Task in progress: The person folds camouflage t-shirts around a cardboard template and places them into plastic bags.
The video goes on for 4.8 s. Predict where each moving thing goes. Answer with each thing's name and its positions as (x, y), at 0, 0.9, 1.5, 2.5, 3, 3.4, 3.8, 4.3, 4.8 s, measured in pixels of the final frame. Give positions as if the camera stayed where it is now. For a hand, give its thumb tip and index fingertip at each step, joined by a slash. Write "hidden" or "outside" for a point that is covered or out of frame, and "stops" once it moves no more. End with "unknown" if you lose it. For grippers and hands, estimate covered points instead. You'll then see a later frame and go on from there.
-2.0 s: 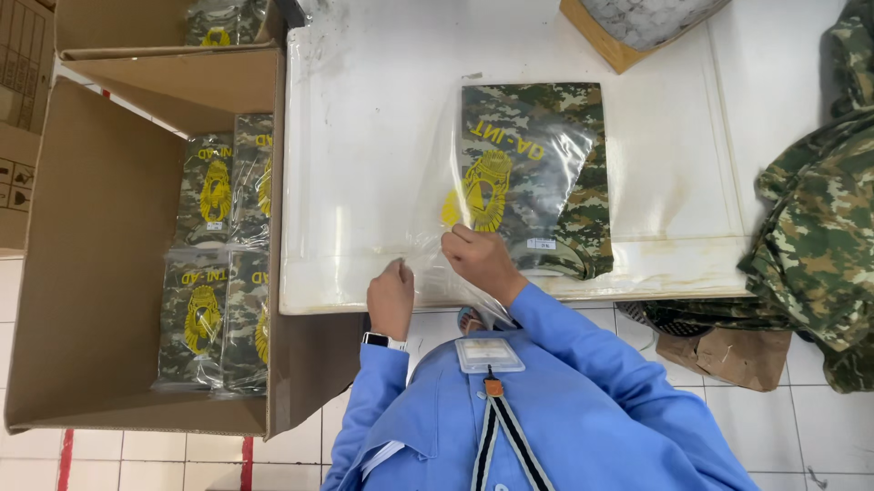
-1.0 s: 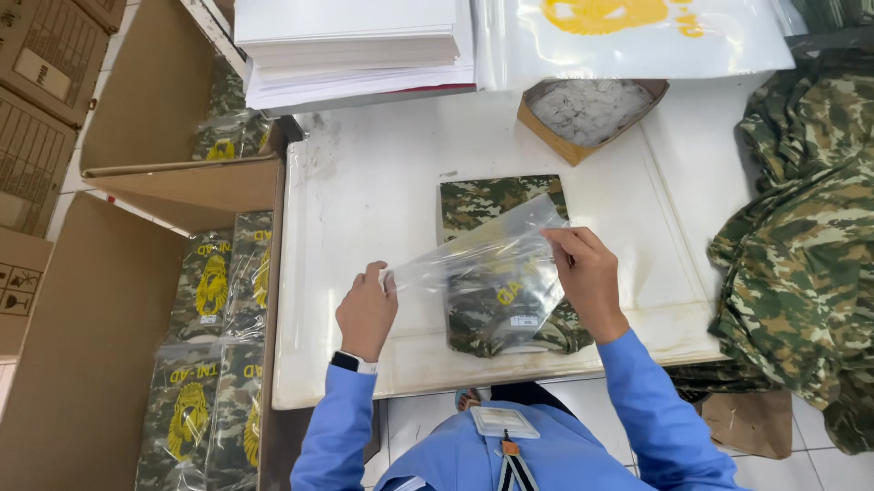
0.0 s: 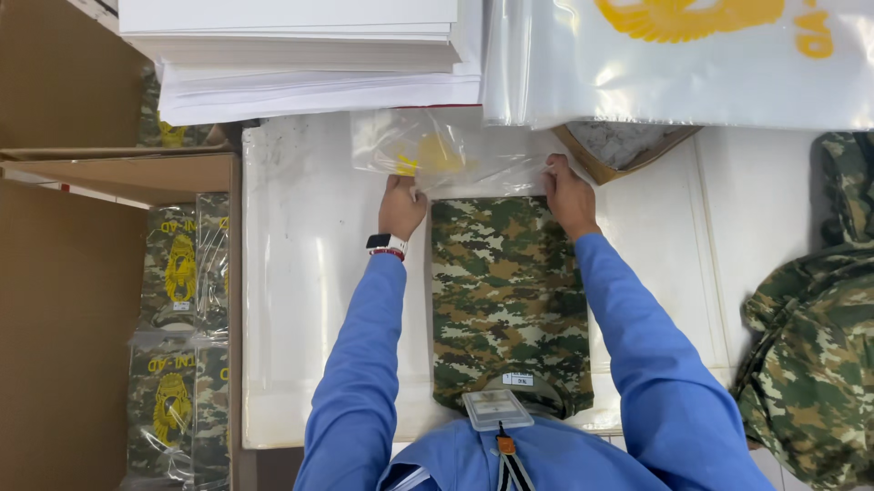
clear plastic bag with yellow emblem: (451, 150) (420, 134) (380, 142) (535, 155) (538, 161) (517, 160) (507, 158) stops
left hand: (419, 193)/(415, 179) (350, 116)/(348, 131) (296, 163)/(285, 139) (462, 179)/(455, 161) (478, 186)/(494, 167) (563, 188)/(563, 195) (556, 188)/(559, 187) (520, 199)/(531, 184) (426, 204)/(418, 194)
right hand: (547, 177)/(550, 163) (493, 161)/(476, 174) (472, 127)/(459, 114) (605, 198)/(608, 196) (592, 192)/(600, 197) (585, 227)/(592, 223) (579, 219)/(582, 215) (586, 218)/(587, 217) (548, 242)/(556, 234)

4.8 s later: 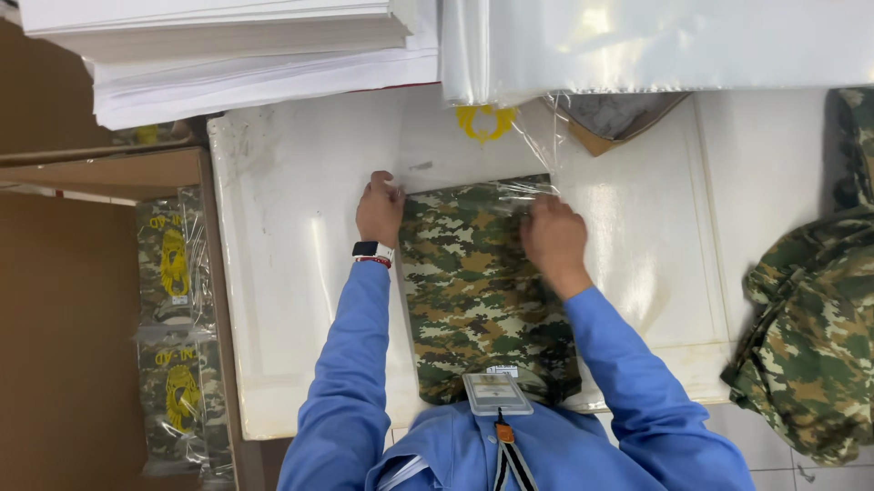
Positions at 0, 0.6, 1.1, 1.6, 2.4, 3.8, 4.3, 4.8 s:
clear plastic bag with yellow emblem: (482, 136) (477, 128) (456, 130) (491, 184) (483, 253) (295, 175) stops
folded camouflage t-shirt: (488, 289) (488, 289) (488, 289) (488, 289) (479, 261) (288, 169) (297, 171) (297, 171)
left hand: (399, 190)/(389, 181) (401, 218)/(393, 222) (391, 236)/(386, 245) (421, 319)/(413, 326) (398, 394)/(389, 391) (307, 420)/(287, 406) (330, 404)/(312, 388) (499, 381)/(497, 357)
right hand: (528, 226)/(537, 216) (419, 242)/(411, 244) (553, 202)/(556, 209) (584, 316)/(587, 315) (558, 402)/(567, 404) (360, 287)/(373, 253) (536, 425)/(527, 408) outside

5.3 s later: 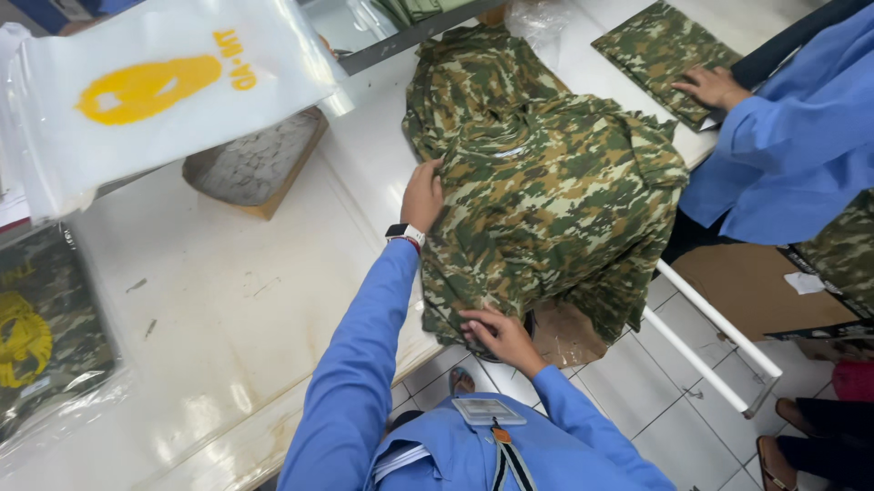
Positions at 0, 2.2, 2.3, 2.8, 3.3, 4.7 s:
camouflage t-shirt: (546, 211) (175, 393) (171, 415) (228, 410) (248, 410) (207, 387)
left hand: (436, 178)/(441, 159) outside outside outside outside/(62, 490) outside
right hand: (473, 326)/(460, 314) outside outside (295, 358)/(293, 332) (337, 319)/(339, 299) (315, 343)/(331, 309)

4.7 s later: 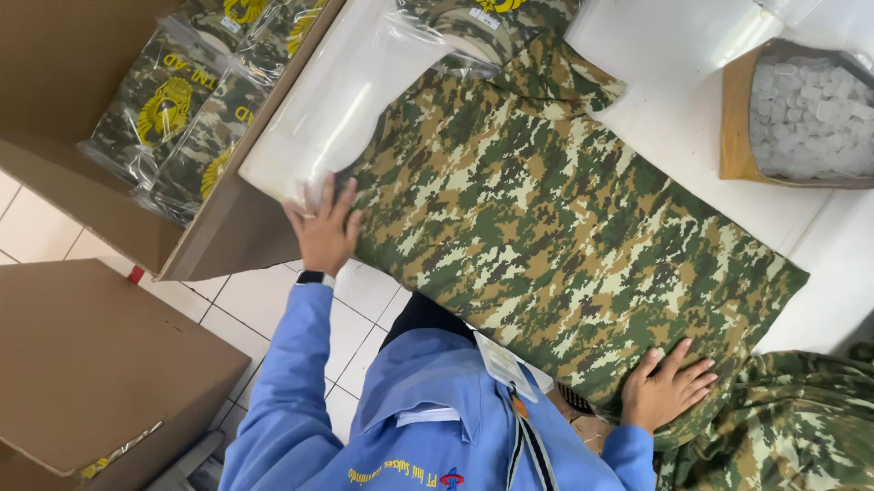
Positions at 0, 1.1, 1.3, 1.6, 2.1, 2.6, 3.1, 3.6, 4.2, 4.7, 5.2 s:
white cardboard template: hidden hidden hidden hidden hidden outside outside outside outside outside (536, 216)
left hand: (360, 209)/(354, 179) (350, 148)/(348, 119) (316, 148)/(308, 118) (308, 150)/(303, 124) (309, 149)/(306, 122) (344, 76)/(346, 49) outside outside outside outside (410, 176)/(417, 160)
right hand: (655, 350)/(689, 341) (662, 334)/(694, 336) (616, 219)/(662, 213) outside outside outside outside outside outside (673, 175)/(652, 162) (585, 291)/(599, 276)

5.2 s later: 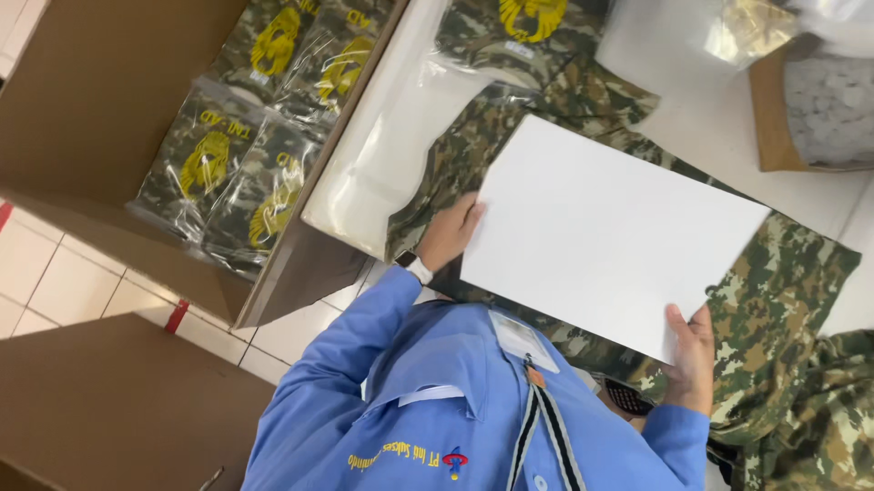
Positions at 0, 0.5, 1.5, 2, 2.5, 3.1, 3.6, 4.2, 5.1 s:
camouflage t-shirt: (615, 259) (615, 259) (615, 259) (615, 259) (615, 259) (650, 261) (656, 263) (639, 286) (622, 271)
white cardboard template: (608, 235) (586, 261) (511, 239) (529, 229) (548, 230) (548, 230) (548, 230) (548, 230) (526, 252)
left hand: (490, 211)/(489, 194) (394, 225)/(377, 199) (449, 268)/(447, 235) (458, 266)/(457, 232) (480, 129)/(478, 112) (501, 105)/(487, 91) (486, 119)/(491, 92) (442, 179)/(458, 177) (447, 176)/(455, 150)
right hand: (673, 303)/(683, 286) (641, 332)/(651, 328) (583, 295)/(607, 289) (593, 281)/(626, 266) (682, 256)/(701, 251) (805, 252)/(808, 232) (837, 297)/(845, 289) (602, 202)/(641, 179) (797, 309)/(828, 312)

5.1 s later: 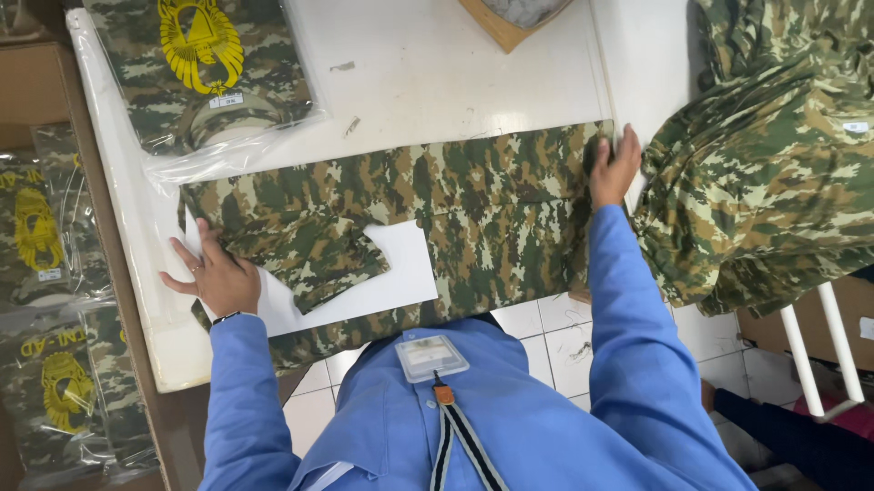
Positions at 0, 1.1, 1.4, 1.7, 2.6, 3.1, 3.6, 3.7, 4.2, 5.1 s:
camouflage t-shirt: (437, 225) (435, 215) (433, 247) (448, 272) (410, 246) (368, 244) (361, 228) (369, 228) (367, 231) (403, 226)
white cardboard template: (348, 273) (185, 258) stops
left hand: (234, 261)/(218, 236) (314, 340)/(292, 328) (310, 373)/(290, 383) (312, 438)/(321, 439) (216, 226)/(220, 207) (218, 306)/(202, 308) (221, 253)/(206, 258) (227, 247)/(219, 250) (228, 276)/(202, 270) (232, 280)/(208, 285)
right hand: (598, 142)/(619, 127) (602, 281)/(620, 273) (603, 307)/(610, 301) (643, 326)/(654, 308) (473, 183)/(477, 167) (262, 218)/(277, 183) (234, 256)/(217, 244) (236, 261)/(232, 246) (223, 252)/(227, 248) (407, 276)/(409, 279)

